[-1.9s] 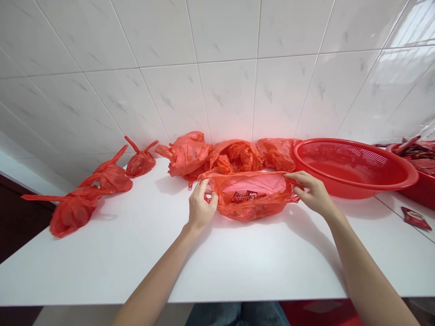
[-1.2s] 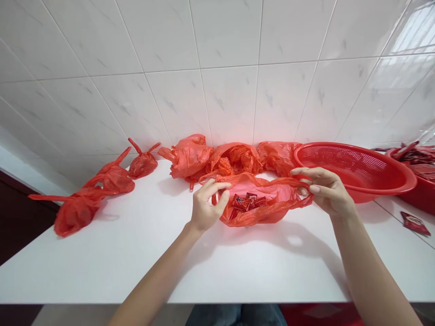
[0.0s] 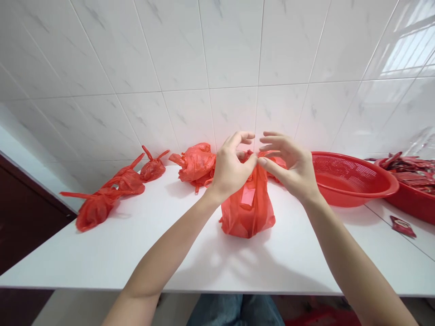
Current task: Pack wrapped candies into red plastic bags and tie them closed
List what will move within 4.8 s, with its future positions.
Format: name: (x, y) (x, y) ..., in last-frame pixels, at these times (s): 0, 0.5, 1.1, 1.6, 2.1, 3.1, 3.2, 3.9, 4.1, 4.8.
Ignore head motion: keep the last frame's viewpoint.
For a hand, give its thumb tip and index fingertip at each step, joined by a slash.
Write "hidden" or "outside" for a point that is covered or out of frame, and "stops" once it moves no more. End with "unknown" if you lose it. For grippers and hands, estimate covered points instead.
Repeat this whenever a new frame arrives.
red plastic bag of candies: (247, 206) (247, 204) (254, 207) (246, 207) (240, 209) (239, 208) (239, 207) (249, 214) (251, 219) (249, 225)
left hand: (252, 156)/(256, 139) (233, 152)/(236, 144) (253, 193)/(260, 178) (228, 174)/(236, 170) (215, 177)/(213, 177) (252, 160)/(247, 166) (250, 157)/(243, 164) (268, 169)/(266, 173) (279, 181)/(278, 185) (288, 189)/(293, 187)
right hand: (258, 160)/(259, 143) (268, 175)/(259, 177) (281, 178)/(272, 177) (274, 185)/(268, 189) (268, 189)/(265, 191) (248, 174)/(243, 178) (248, 182)/(242, 180) (258, 182)/(260, 187) (256, 184)/(258, 192) (247, 201)/(246, 195)

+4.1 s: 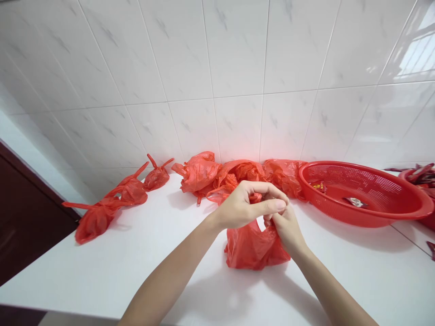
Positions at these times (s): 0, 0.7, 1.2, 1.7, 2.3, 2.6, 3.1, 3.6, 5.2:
red plastic bag of candies: (256, 244) (254, 252) (255, 247) (263, 252) (257, 250) (254, 250) (250, 245) (244, 231) (244, 261)
left hand: (289, 203)/(288, 207) (300, 211)/(306, 208) (248, 211)/(254, 205) (261, 242)/(271, 244) (250, 227)/(256, 206) (242, 223)/(255, 207) (243, 207)/(242, 200) (219, 197)/(213, 193) (250, 241)/(253, 223)
right hand: (262, 201)/(265, 209) (252, 220)/(251, 212) (255, 211)/(253, 223) (256, 213)/(250, 211) (252, 222)/(247, 213) (251, 223)/(245, 217) (265, 212)/(250, 204) (263, 214)/(250, 207) (258, 225)/(255, 226)

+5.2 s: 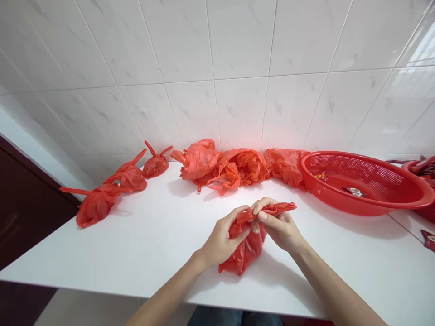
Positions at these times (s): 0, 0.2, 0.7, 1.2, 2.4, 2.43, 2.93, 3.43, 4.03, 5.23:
red plastic bag of candies: (245, 246) (246, 248) (177, 204) (156, 177) (160, 176) stops
thin red plastic bag: (224, 182) (224, 182) (224, 182) (224, 182) (253, 196) (253, 196) (237, 200) (239, 206) (240, 199) (240, 189)
left hand: (250, 228)/(253, 211) (252, 230)/(258, 214) (181, 178)/(177, 184) (157, 163)/(154, 157) (248, 185)/(245, 194) (249, 188)/(247, 196) (212, 185)/(215, 183) (254, 215)/(258, 202) (231, 205)/(230, 206) (212, 198)/(223, 193)
right hand: (259, 212)/(256, 214) (267, 209)/(264, 211) (270, 215)/(255, 201) (254, 214)/(247, 208) (250, 204)/(260, 178) (251, 203)/(259, 179) (270, 209)/(252, 185) (254, 215)/(240, 194) (242, 223)/(232, 208) (240, 212)/(243, 199)

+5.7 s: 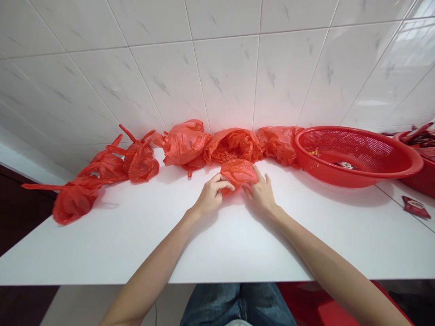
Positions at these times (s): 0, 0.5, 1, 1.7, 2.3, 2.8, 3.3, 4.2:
thin red plastic bag: (239, 175) (232, 176) (231, 180) (235, 180) (227, 189) (211, 193) (227, 192) (235, 189)
left hand: (216, 193)/(234, 191) (202, 182)/(213, 168) (231, 185)/(235, 185) (198, 184)/(204, 183) (225, 187)/(233, 183) (210, 187)/(210, 191) (215, 200)/(218, 196) (218, 206)/(213, 201)
right hand: (245, 184)/(241, 173) (251, 185)/(253, 185) (244, 183)/(246, 191) (270, 185)/(264, 180) (255, 196)/(249, 199) (245, 212)/(241, 217) (251, 186)/(249, 178) (270, 194)/(262, 180)

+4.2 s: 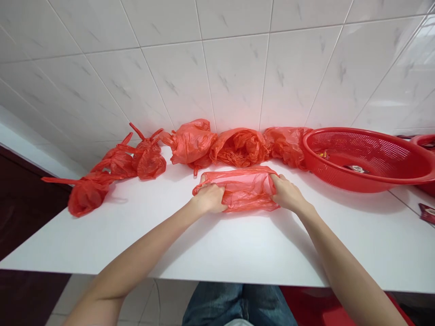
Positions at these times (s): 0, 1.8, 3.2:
thin red plastic bag: (240, 189) (263, 189) (267, 195)
left hand: (224, 206)/(218, 200) (239, 203)/(237, 186) (239, 207)/(239, 187)
right hand: (276, 195)/(268, 180) (321, 138)/(323, 131) unknown

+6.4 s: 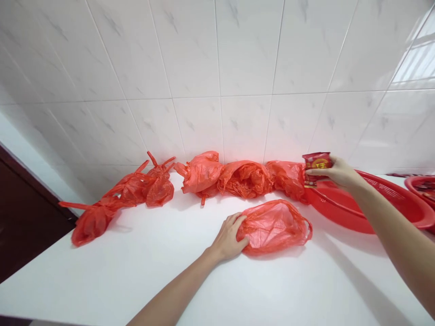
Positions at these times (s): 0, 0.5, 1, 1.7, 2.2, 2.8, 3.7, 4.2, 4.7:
red and gold candy packet: (317, 165) (269, 205) (280, 217) (276, 215) (275, 219) (270, 219) (284, 216) (277, 229) (277, 229)
small red, white and gold wrapped candies: (311, 180) (264, 237) (264, 237) (264, 237) (264, 237) (264, 237) (265, 236) (261, 232) (261, 231)
left hand: (246, 238)/(248, 216) (245, 239)/(246, 213) (246, 238)/(245, 213) (280, 224)/(277, 218) (271, 224)/(271, 221) (264, 215)/(265, 217) (267, 232)/(271, 224) (264, 236)/(264, 212) (266, 232)/(268, 214)
right hand: (306, 168)/(310, 163) (267, 217)/(263, 207) (273, 225)/(274, 215) (279, 216)/(272, 209) (278, 213)/(272, 214) (282, 210)/(278, 218) (292, 203)/(292, 214) (281, 216)/(278, 210) (281, 215)/(274, 209)

